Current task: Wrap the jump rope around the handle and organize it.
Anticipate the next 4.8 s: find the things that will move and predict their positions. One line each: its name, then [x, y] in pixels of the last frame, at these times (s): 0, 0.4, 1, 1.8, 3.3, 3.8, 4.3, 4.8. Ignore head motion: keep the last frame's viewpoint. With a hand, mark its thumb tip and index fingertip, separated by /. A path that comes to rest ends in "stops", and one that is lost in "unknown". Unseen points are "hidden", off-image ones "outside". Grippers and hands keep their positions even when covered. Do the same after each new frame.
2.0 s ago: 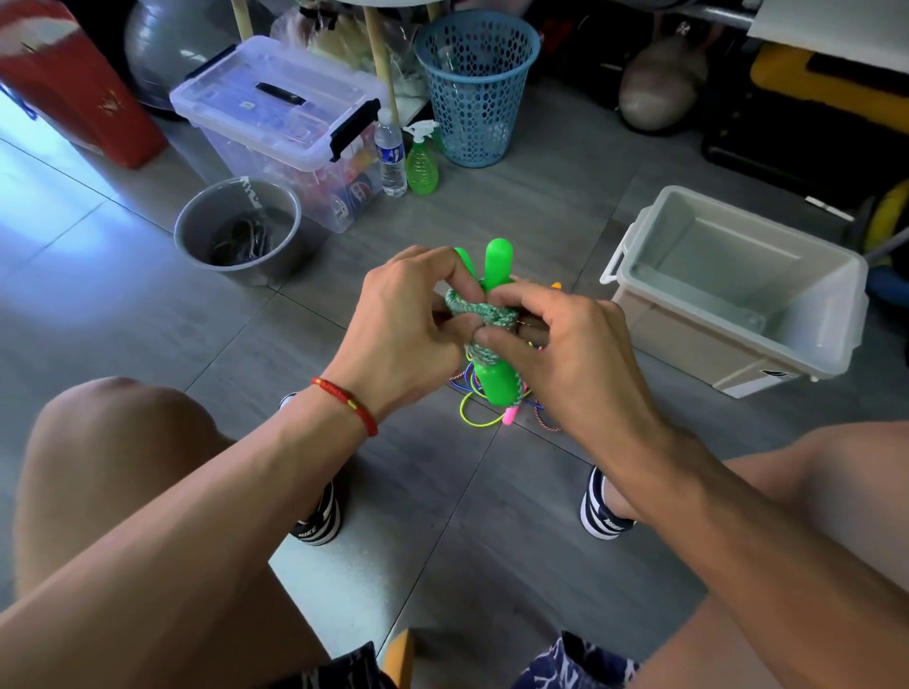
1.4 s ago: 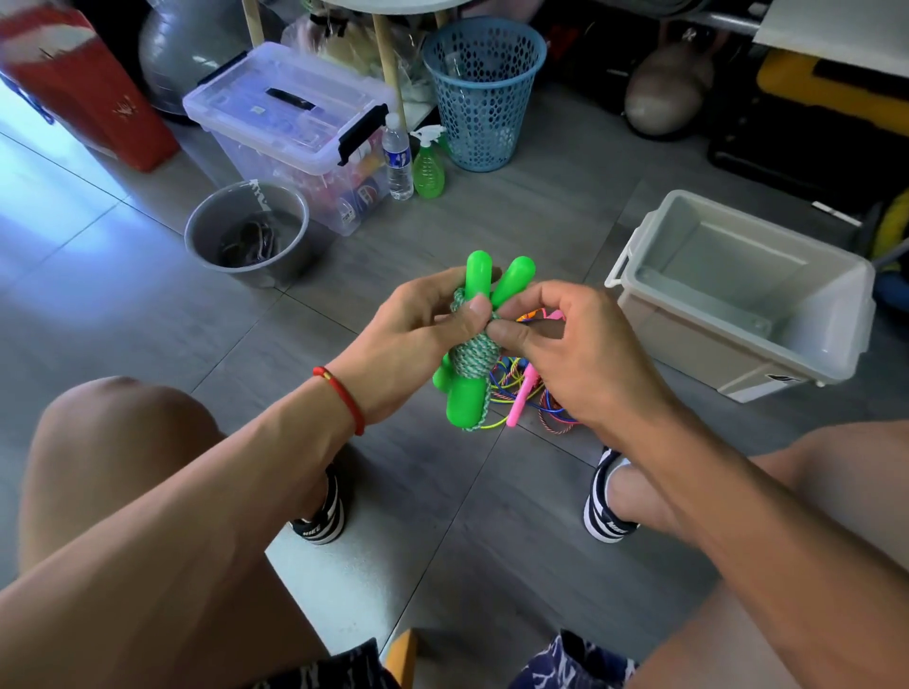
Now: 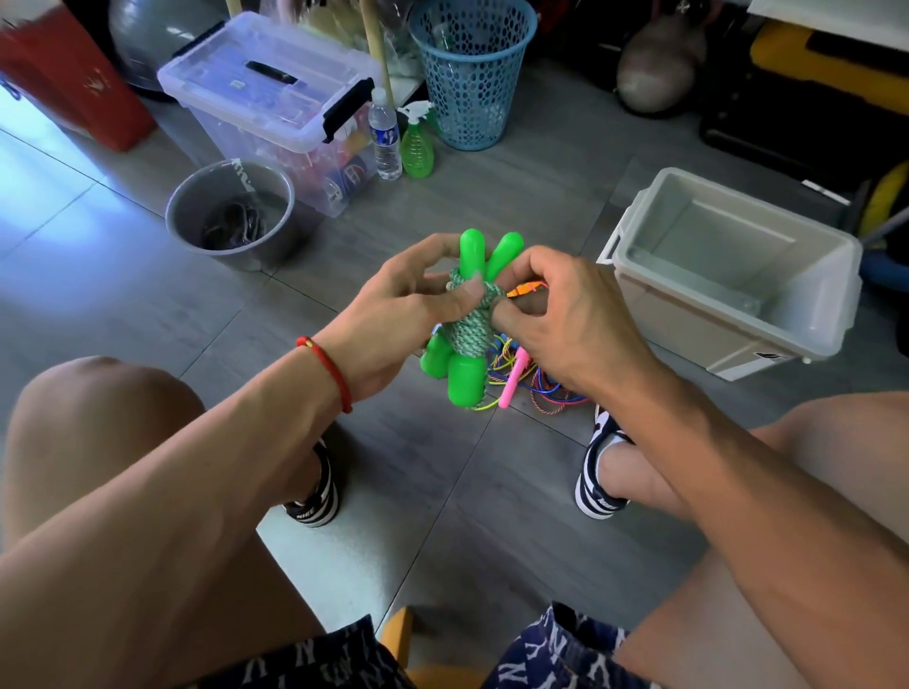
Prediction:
green-handled jump rope: [470, 324] [473, 325] [480, 329] [486, 347] [461, 338] [473, 350] [503, 316] [535, 296]
left hand: [481, 288]/[488, 261] [487, 290]/[485, 268] [497, 304]/[483, 273] [486, 314]/[474, 286] [477, 306]/[481, 256] [493, 317]/[508, 262] [512, 281]/[500, 232] [528, 254]/[552, 226]
right hand: [494, 300]/[501, 293] [498, 285]/[506, 278] [499, 303]/[512, 297] [502, 329]/[506, 312] [479, 313]/[486, 302] [503, 334]/[514, 318] [529, 293]/[541, 277] [570, 240]/[564, 191]

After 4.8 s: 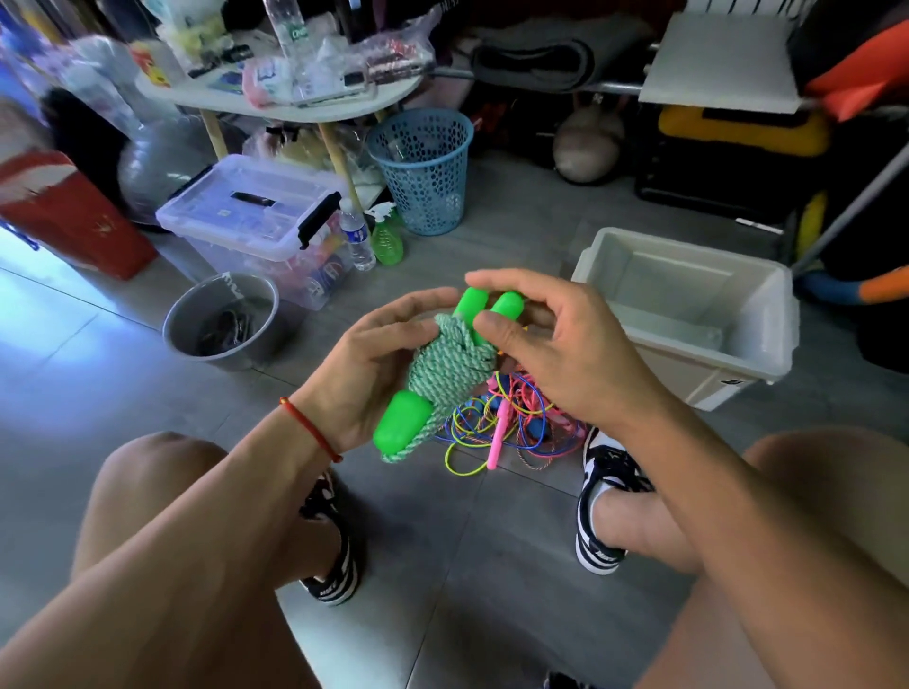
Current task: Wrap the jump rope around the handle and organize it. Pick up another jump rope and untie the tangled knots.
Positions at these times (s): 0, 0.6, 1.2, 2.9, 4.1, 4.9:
green-handled jump rope: [449, 369] [471, 349] [506, 331] [724, 535] [724, 535] hidden
red jump rope with dark blue handles: hidden [425, 403] [425, 403] [425, 403] [425, 403] [490, 248]
left hand: [443, 334]/[470, 306] [473, 384]/[477, 303] [500, 366]/[495, 275] [517, 386]/[519, 370] [356, 367]/[366, 342] [437, 292]/[418, 298]
right hand: [472, 319]/[467, 280] [530, 292]/[522, 284] [514, 380]/[506, 289] [741, 453]/[738, 457] [413, 416]/[422, 412] [466, 258]/[490, 267]

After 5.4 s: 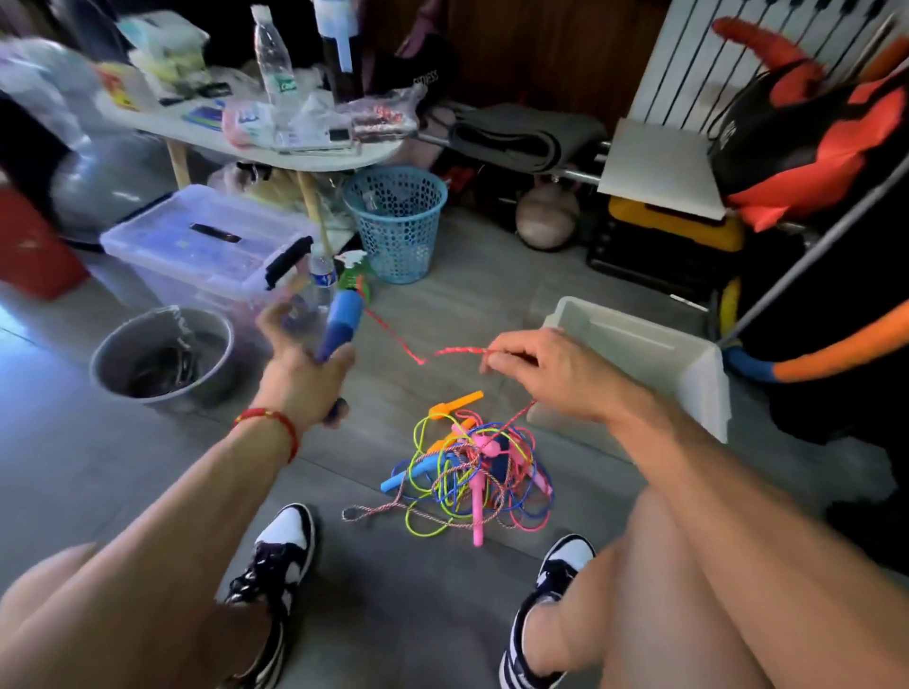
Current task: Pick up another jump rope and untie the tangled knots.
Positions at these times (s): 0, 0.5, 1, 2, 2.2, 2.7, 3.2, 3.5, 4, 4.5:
red jump rope with dark blue handles: [398, 344] [389, 342] [458, 376] [394, 429] [419, 369] [386, 462] [349, 321] [411, 510] [414, 458] [401, 464]
tangle of multicolored jump ropes: [476, 469] [476, 469] [476, 469] [476, 469] [476, 469] [476, 469] [495, 465] [489, 460] [454, 461] [466, 415]
left hand: [342, 347]/[321, 326] [296, 307]/[304, 336] [324, 515]/[319, 521] [429, 467]/[417, 413] [382, 364]/[389, 408] [419, 428]/[403, 374] [237, 310]/[260, 330] [451, 423]/[445, 382] [456, 345]/[460, 379] [386, 357]/[383, 378]
right hand: [490, 354]/[486, 370] [512, 409]/[541, 418] [504, 310]/[498, 328] [440, 413]/[447, 437] [452, 406]/[491, 420] [432, 402]/[456, 418] [507, 393]/[511, 409] [451, 396]/[452, 388] [479, 481]/[501, 432] [473, 360]/[478, 350]

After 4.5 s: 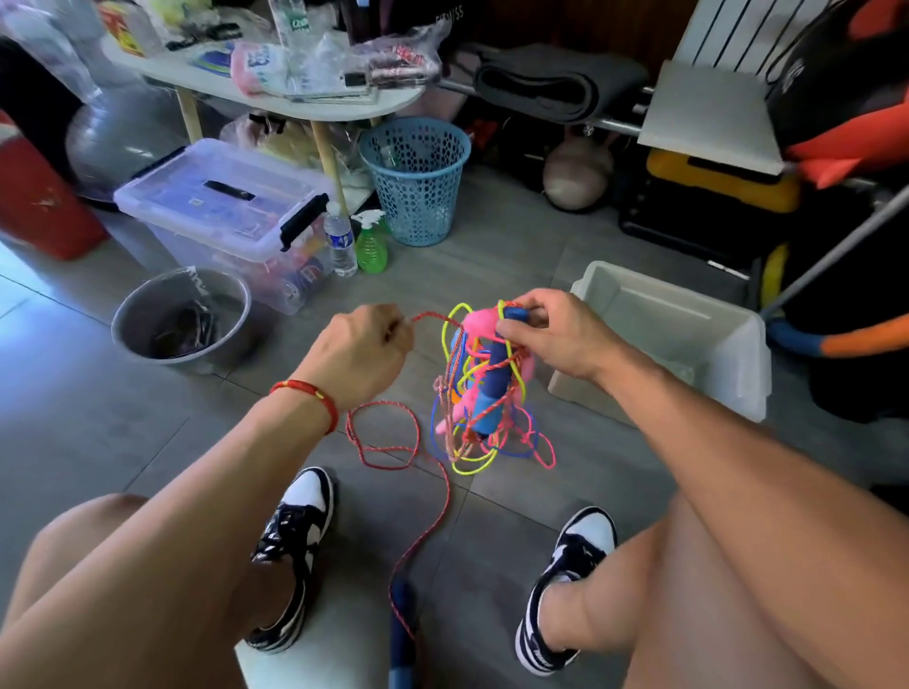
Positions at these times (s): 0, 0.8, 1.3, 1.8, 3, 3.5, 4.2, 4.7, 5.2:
red jump rope with dark blue handles: [419, 433] [450, 461] [462, 366] [459, 401] [376, 394] [428, 452] [418, 401] [415, 458] [410, 460]
tangle of multicolored jump ropes: [486, 384] [500, 409] [506, 428] [500, 436] [500, 422] [491, 450] [499, 416] [500, 426] [468, 423]
left hand: [404, 322]/[400, 345] [501, 377]/[473, 393] [468, 380]/[448, 361] [438, 416]/[436, 396] [347, 272]/[357, 288] [472, 352]/[466, 375] [407, 281]/[409, 309] [461, 369]/[467, 365] [431, 329]/[435, 338]
right hand: [497, 327]/[502, 316] [486, 342]/[511, 324] [485, 378]/[502, 347] [522, 376]/[519, 364] [507, 348]/[516, 361] [470, 396]/[489, 386] [497, 358]/[493, 334] [498, 371]/[489, 357] [517, 371]/[511, 347]

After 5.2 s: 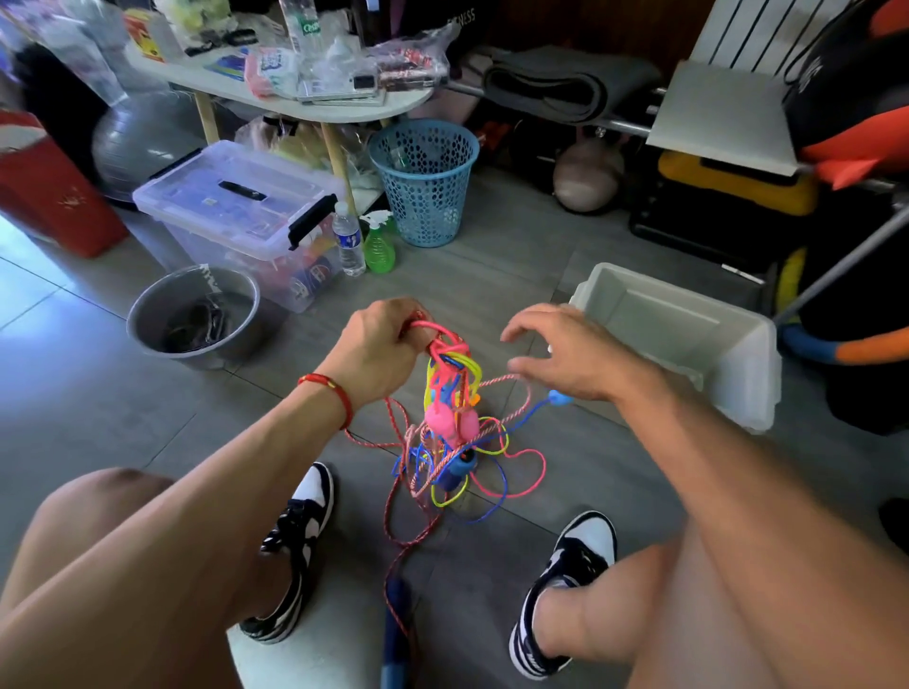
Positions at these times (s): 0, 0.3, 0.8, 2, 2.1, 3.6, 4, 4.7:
red jump rope with dark blue handles: [398, 455] [401, 454] [406, 454] [399, 463] [397, 461] [393, 462] [395, 463] [362, 430]
tangle of multicolored jump ropes: [454, 419] [467, 416] [490, 420] [486, 442] [481, 440] [488, 432] [474, 431] [502, 421]
left hand: [423, 326]/[427, 334] [421, 311]/[420, 336] [432, 319]/[439, 334] [470, 363]/[478, 377] [468, 360]/[473, 380] [486, 333]/[469, 350] [451, 335]/[461, 339] [418, 296]/[412, 334]
right hand: [508, 369]/[504, 346] [485, 349]/[484, 354] [507, 336]/[515, 343] [523, 333]/[514, 331] [515, 343]/[503, 332] [505, 326]/[516, 283] [477, 351]/[488, 301] [548, 331]/[535, 312]

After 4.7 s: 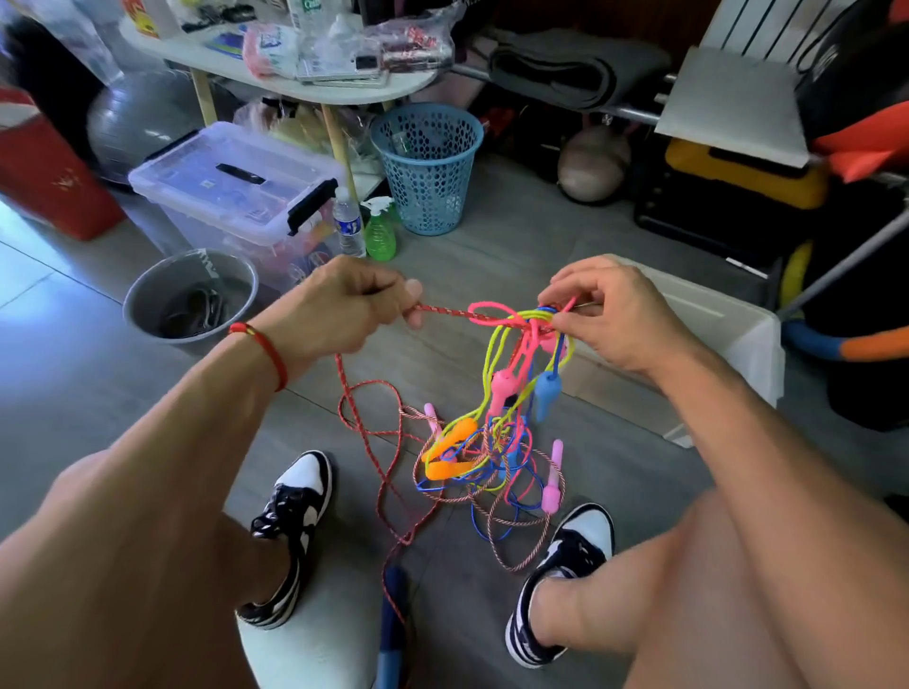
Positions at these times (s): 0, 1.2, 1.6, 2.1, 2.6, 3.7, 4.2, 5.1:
red jump rope with dark blue handles: [362, 419] [390, 468] [394, 463] [387, 431] [384, 475] [425, 396] [394, 462] [385, 475]
tangle of multicolored jump ropes: [504, 412] [482, 432] [475, 435] [471, 414] [488, 427] [486, 429] [487, 425] [481, 443]
left hand: [420, 283]/[414, 322] [474, 331]/[474, 337] [456, 310]/[457, 321] [408, 298]/[405, 291] [514, 345]/[499, 337] [482, 297]/[472, 331] [458, 336]/[448, 332] [512, 373]/[491, 368]
right hand: [552, 321]/[540, 302] [542, 320]/[549, 299] [487, 366]/[485, 353] [510, 320]/[517, 316] [503, 308]/[506, 320] [541, 275]/[551, 306] [517, 284]/[531, 315] [508, 362]/[526, 371]

